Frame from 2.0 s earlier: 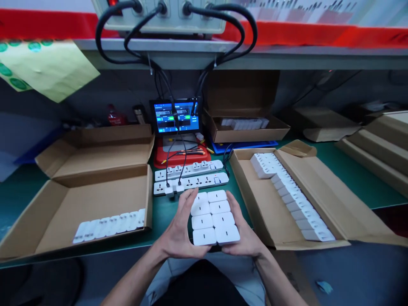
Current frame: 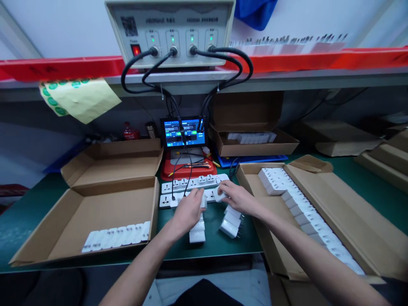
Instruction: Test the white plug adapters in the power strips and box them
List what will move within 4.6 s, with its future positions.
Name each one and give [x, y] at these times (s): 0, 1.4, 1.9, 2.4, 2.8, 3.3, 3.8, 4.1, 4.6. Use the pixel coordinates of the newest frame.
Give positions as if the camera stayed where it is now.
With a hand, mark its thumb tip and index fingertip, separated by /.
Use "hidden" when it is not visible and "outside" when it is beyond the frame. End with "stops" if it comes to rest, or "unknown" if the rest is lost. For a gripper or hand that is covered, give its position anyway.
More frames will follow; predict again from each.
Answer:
white plug adapter: [173, 203] [173, 203] [173, 203] [173, 203] [173, 203] [173, 203] [174, 201] [180, 206] [137, 205]
white plug adapter: [185, 203] [185, 203] [185, 203] hidden hidden hidden [183, 199] [190, 203] [146, 204]
white plug adapter: [220, 195] hidden [213, 200] stops
black test cable: [173, 180] [172, 177] [172, 176] [198, 175] [201, 174] [202, 179] stops
black test cable: [190, 176] [190, 175] [210, 173] [221, 178] stops
left hand: [202, 209]/[206, 193] [174, 200]/[175, 200] [174, 197]/[175, 201] [206, 191]/[206, 198] [206, 193]/[206, 198] [203, 199]/[203, 193] [177, 209]/[181, 195] [189, 212]/[186, 191] [142, 206]/[144, 202]
right hand: [224, 200]/[220, 198] [187, 201]/[187, 200] [205, 190]/[207, 193] [217, 193]/[219, 197] [217, 195]/[219, 199] [209, 196]/[213, 199] [189, 207]/[178, 193] [196, 215]/[182, 208] [232, 218]/[224, 207]

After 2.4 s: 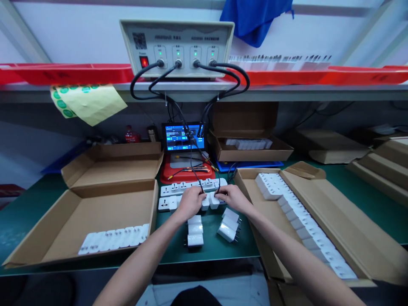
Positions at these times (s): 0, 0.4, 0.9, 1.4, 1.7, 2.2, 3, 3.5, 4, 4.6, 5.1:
white plug adapter: [173, 205] [173, 205] [173, 205] [173, 203] [180, 208] [137, 207] [140, 218] stops
white plug adapter: hidden hidden hidden [183, 202] [190, 205] [145, 206] [148, 217] stops
white plug adapter: hidden hidden hidden hidden hidden hidden [197, 238] [170, 216] [160, 204] [173, 204] [173, 205]
white plug adapter: hidden hidden hidden hidden hidden hidden [234, 205] [195, 210] [185, 205] stops
left hand: [205, 195]/[205, 201] [205, 196]/[205, 201] [202, 202]/[202, 196] [176, 211]/[180, 198] [188, 214]/[185, 193] [142, 208]/[144, 204] [196, 249]/[205, 242] [167, 216]/[167, 201] [163, 214]/[163, 196] [174, 211]/[177, 199] [197, 206]/[198, 191]
right hand: [216, 197]/[218, 201] [215, 198]/[217, 202] [208, 199]/[211, 202] [187, 209]/[178, 196] [195, 217]/[182, 210] [230, 221]/[222, 210] [238, 204]/[234, 194] [200, 216]/[195, 210] [193, 210]/[185, 207] [199, 209]/[196, 206] [216, 198]/[217, 199]

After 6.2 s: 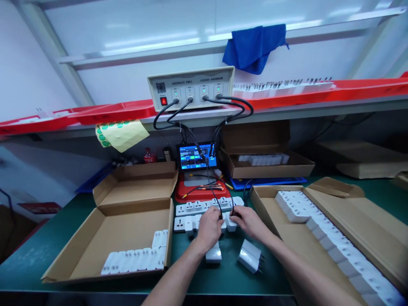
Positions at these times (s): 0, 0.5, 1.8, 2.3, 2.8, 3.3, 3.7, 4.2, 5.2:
white plug adapter: [223, 224] [223, 224] hidden hidden hidden hidden hidden [221, 224] [164, 239]
black test cable: [217, 201] [215, 200] [225, 201] [229, 201] stops
black test cable: [233, 204] [231, 203] [241, 198] [245, 197] stops
left hand: [221, 222]/[223, 223] [220, 216]/[223, 221] [230, 216]/[230, 218] [231, 216]/[231, 219] [231, 216]/[231, 218] [229, 216]/[231, 218] [230, 217]/[231, 219] [220, 233]/[222, 218] [152, 232]/[151, 240]
right hand: [231, 218]/[233, 223] [231, 219]/[233, 222] [239, 210]/[239, 212] [241, 208]/[241, 210] [247, 206]/[247, 206] [246, 205]/[245, 204] [246, 205]/[246, 205] [247, 204]/[246, 205] [248, 205]/[248, 208]

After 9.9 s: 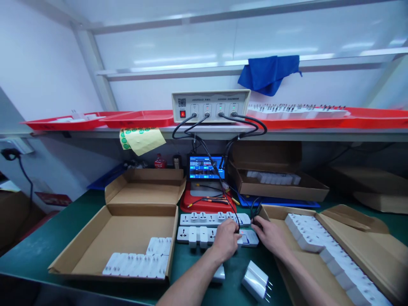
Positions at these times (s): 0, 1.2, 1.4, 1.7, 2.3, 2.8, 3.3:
black test cable: [236, 214] [238, 212] [230, 217] [200, 205] [193, 206] stops
black test cable: [253, 214] [249, 215] [244, 218] [224, 213] [211, 210] stops
left hand: [241, 238]/[239, 239] [240, 235]/[242, 233] [236, 232]/[235, 239] [201, 225]/[199, 233] [193, 225]/[191, 234] stops
right hand: [252, 227]/[253, 229] [246, 226]/[250, 231] [240, 227]/[245, 234] [218, 231]/[221, 236] [205, 232]/[206, 235] stops

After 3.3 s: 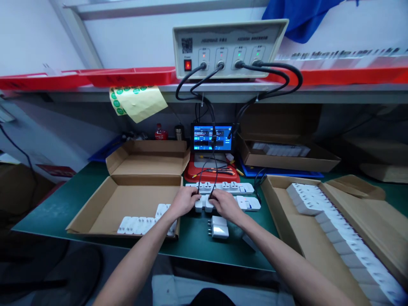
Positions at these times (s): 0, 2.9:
white plug adapter: [242, 203] [321, 33]
right hand: [210, 201]/[212, 204] [316, 36]/[318, 35]

